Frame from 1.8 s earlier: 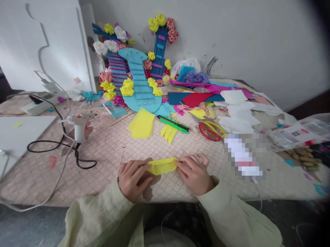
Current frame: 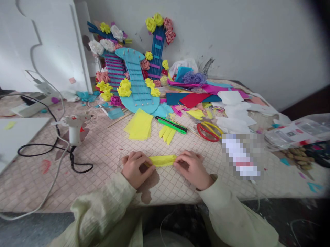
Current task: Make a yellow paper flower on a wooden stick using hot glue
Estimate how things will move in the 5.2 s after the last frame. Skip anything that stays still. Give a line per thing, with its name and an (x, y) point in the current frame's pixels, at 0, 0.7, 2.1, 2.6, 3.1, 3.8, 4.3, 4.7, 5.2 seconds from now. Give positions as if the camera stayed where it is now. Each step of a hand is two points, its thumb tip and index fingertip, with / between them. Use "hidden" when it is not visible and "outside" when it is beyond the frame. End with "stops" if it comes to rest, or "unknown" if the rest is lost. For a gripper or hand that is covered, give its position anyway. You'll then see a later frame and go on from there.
right hand: (176, 163)/(177, 164) (174, 163)/(176, 164) (175, 163)/(176, 165) (175, 163)/(176, 166) (175, 162)/(176, 165) (175, 164)/(172, 167) (166, 171)/(156, 171) (183, 166)/(175, 169) (180, 166)/(173, 161)

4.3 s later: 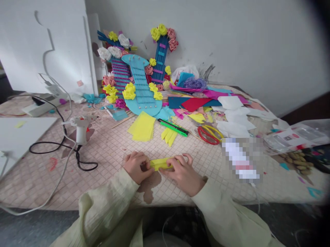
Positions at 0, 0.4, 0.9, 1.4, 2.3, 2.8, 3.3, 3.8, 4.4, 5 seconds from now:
yellow tissue paper sheet, pleated: (161, 164) (165, 164) (166, 164) (165, 161) (168, 155) (167, 135) (165, 116) (166, 115) (169, 118) (169, 117)
green and black utility knife: (174, 128) (174, 128) (174, 128) (174, 128) (174, 128) (174, 128) (174, 125) (170, 119) (172, 114) (172, 114)
folded yellow paper strip: (172, 139) (172, 139) (172, 139) (172, 139) (172, 139) (172, 139) (172, 139) (172, 139) (174, 141) (170, 131)
left hand: (154, 169)/(147, 170) (154, 169)/(147, 170) (152, 170)/(163, 164) (158, 166)/(162, 162) (160, 159)/(162, 160) (160, 141)/(159, 142) (163, 121)/(162, 123) (163, 121)/(161, 123) (166, 124)/(164, 126) (165, 124)/(164, 125)
right hand: (168, 172)/(158, 171) (184, 167)/(177, 170) (182, 167)/(175, 162) (175, 162)/(172, 162) (176, 154)/(175, 153) (195, 138)/(193, 142) (180, 132)/(177, 126) (180, 132)/(174, 131) (175, 135)/(172, 136) (177, 129)/(173, 131)

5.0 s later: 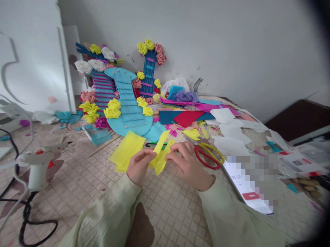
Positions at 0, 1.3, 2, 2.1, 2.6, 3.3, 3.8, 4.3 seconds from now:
yellow tissue paper sheet, pleated: (160, 143) (165, 154) (164, 151) (164, 153) (167, 156) (165, 156) (170, 152) (168, 152)
left hand: (156, 153)/(155, 154) (162, 159)/(160, 161) (159, 157)/(157, 158) (160, 158)/(158, 159) (163, 159)/(162, 154) (163, 162)/(168, 151) (163, 162)/(164, 151) (162, 160)/(162, 153)
right hand: (172, 158)/(167, 161) (170, 154)/(174, 164) (170, 153)/(166, 152) (170, 153)/(166, 152) (168, 154)/(165, 155) (164, 159)/(164, 159) (175, 149)/(174, 151) (178, 147)/(179, 138)

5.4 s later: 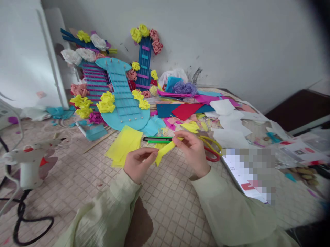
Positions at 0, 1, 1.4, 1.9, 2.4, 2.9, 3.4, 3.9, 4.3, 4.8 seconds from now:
yellow tissue paper sheet, pleated: (166, 149) (166, 156) (156, 145) (153, 144) (150, 147) (156, 155) (159, 155) (160, 152) stops
green and black utility knife: (161, 140) (164, 141) (169, 134) (167, 133) stops
folded yellow paper strip: hidden hidden (162, 152) (162, 152) (163, 153) (160, 157) (161, 160) (158, 159) (160, 155) hidden
left hand: (158, 153)/(158, 151) (162, 157)/(163, 154) (154, 148)/(153, 145) (151, 147)/(151, 143) (148, 149)/(150, 146) (155, 152)/(158, 151) (162, 157)/(161, 155) (159, 156)/(158, 151) stops
right hand: (176, 139)/(175, 134) (179, 145)/(176, 137) (184, 134)/(180, 127) (172, 146)/(163, 146) (173, 147)/(169, 149) (171, 149)/(165, 151) (169, 151)/(164, 152) (170, 145)/(171, 139) (166, 149)/(166, 154) (165, 149)/(164, 152)

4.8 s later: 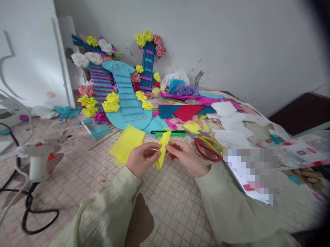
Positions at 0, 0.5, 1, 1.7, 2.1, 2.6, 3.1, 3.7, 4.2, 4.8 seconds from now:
yellow tissue paper sheet, pleated: (163, 149) (164, 146) (164, 147) (164, 145) (163, 147) (163, 147) (163, 148) (163, 149) (163, 150) (152, 147)
left hand: (162, 153)/(161, 148) (161, 147)/(161, 147) (163, 150)/(159, 151) (165, 152)/(161, 151) (163, 151)/(160, 151) (163, 152)/(160, 151) (163, 153)/(161, 152) (163, 152)/(161, 152) (164, 152)/(161, 152) (152, 148)/(150, 148)

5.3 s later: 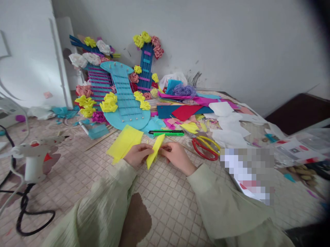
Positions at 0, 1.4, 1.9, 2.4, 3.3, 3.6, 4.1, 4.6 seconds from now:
yellow tissue paper sheet, pleated: (155, 151) (158, 147) (160, 146) (162, 145) (159, 155) (154, 157) (154, 158) (158, 157)
left hand: (156, 151)/(153, 150) (157, 148)/(155, 148) (158, 148)/(157, 148) (161, 152)/(160, 147) (151, 158)/(157, 155) (146, 163)/(150, 157) (143, 163)/(147, 160) (155, 160)/(157, 158)
right hand: (159, 149)/(158, 151) (159, 152)/(159, 148) (160, 151)/(160, 150) (161, 151)/(160, 148) (164, 155)/(160, 151) (165, 156)/(160, 154) (165, 156)/(162, 156) (165, 156)/(163, 157)

